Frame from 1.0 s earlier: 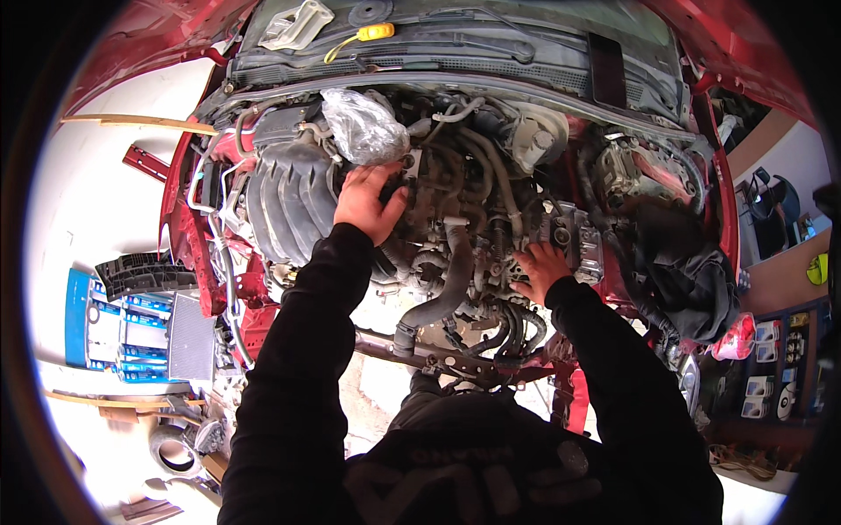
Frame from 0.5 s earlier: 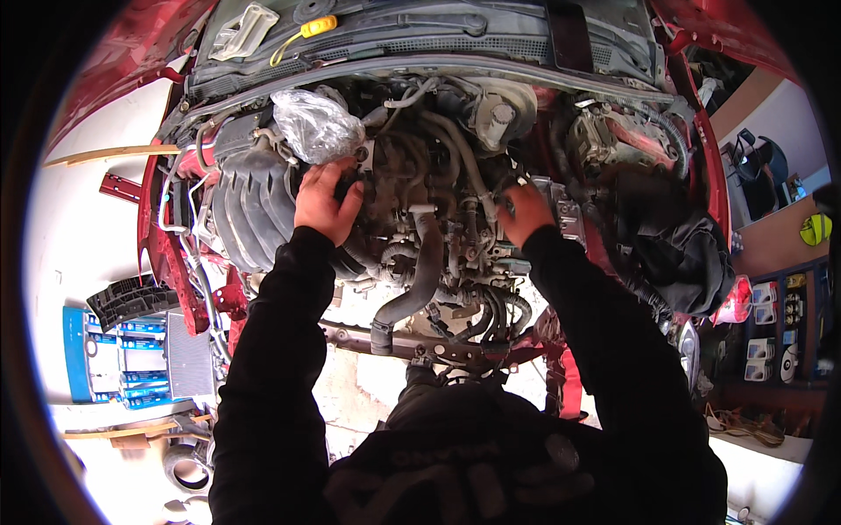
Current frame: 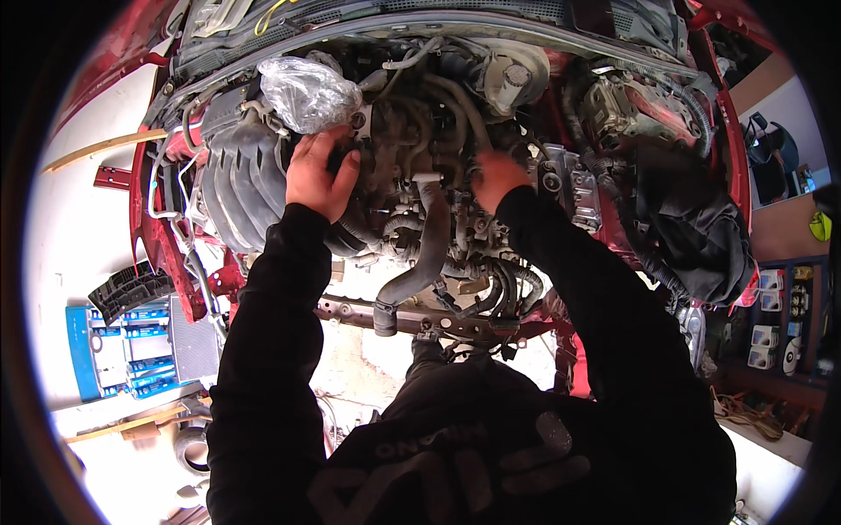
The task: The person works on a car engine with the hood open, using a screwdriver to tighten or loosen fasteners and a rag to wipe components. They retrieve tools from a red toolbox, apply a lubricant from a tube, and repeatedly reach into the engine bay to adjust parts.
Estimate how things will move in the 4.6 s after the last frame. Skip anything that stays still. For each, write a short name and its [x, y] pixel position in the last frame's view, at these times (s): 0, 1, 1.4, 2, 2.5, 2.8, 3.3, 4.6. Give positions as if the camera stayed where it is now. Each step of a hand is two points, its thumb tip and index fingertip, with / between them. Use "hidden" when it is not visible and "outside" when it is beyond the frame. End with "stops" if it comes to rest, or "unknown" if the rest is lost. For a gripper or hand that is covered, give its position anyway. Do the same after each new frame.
screwdriver with yellow and black handle: hidden hidden hidden hidden [469, 186] [472, 178] [489, 362] outside
left hand: [352, 155]/[347, 129] [356, 155]/[348, 129] [359, 157]/[356, 127] [361, 158]/[356, 129] [359, 157]/[354, 129] [359, 156]/[353, 130] [338, 133]/[340, 113] [461, 440]/[468, 426]
right hand: [471, 177]/[480, 161] [453, 197]/[454, 192] [451, 196]/[455, 192] [449, 192]/[450, 188] [462, 179]/[464, 187] [475, 169]/[476, 189] [473, 382]/[479, 382] outside

